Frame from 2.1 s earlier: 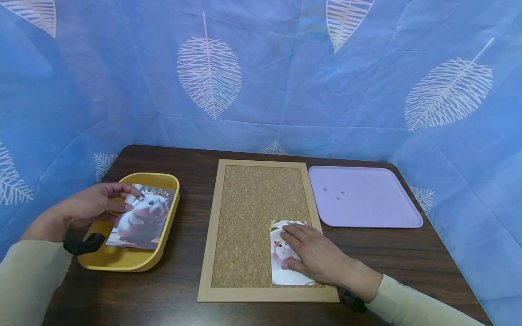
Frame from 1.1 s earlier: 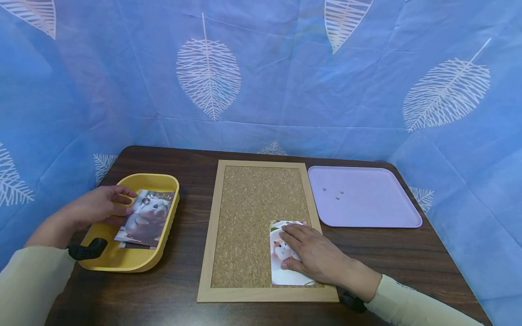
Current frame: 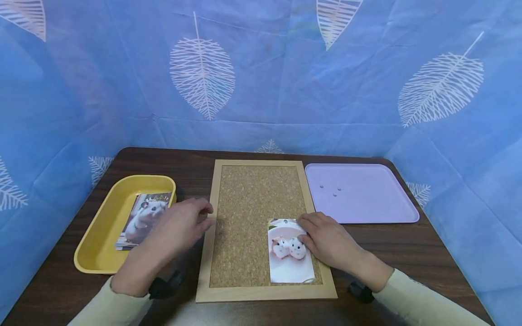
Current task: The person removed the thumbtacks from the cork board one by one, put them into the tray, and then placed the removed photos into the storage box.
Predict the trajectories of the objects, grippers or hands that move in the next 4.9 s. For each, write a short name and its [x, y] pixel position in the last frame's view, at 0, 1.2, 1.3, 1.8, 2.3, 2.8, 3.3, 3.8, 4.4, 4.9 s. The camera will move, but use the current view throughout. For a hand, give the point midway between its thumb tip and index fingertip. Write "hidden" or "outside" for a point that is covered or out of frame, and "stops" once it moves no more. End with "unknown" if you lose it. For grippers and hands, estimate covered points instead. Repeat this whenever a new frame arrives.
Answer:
left hand: [218, 218] [284, 243] unknown
right hand: [304, 229] [307, 228] [307, 226] [294, 216] [291, 217] [291, 222] [290, 221] [285, 220] stops

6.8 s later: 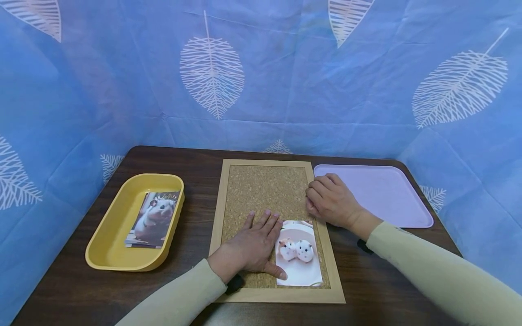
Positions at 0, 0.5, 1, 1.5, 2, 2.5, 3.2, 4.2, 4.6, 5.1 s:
right hand: [316, 194] [351, 187] [367, 194] [367, 196] [337, 208] [312, 239] [312, 243] stops

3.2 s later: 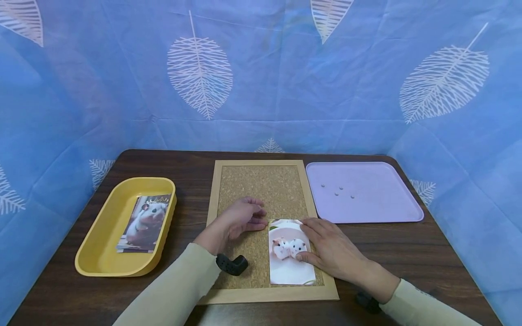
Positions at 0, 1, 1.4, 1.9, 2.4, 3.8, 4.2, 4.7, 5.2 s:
pink photo of two hamsters: [290, 251] [291, 249] [291, 251] [283, 246] [267, 224] [183, 205] [143, 208] [137, 216] hidden
left hand: [268, 207] [285, 228] [287, 237] [280, 230] [260, 213] [176, 193] [139, 194] [134, 203] unknown

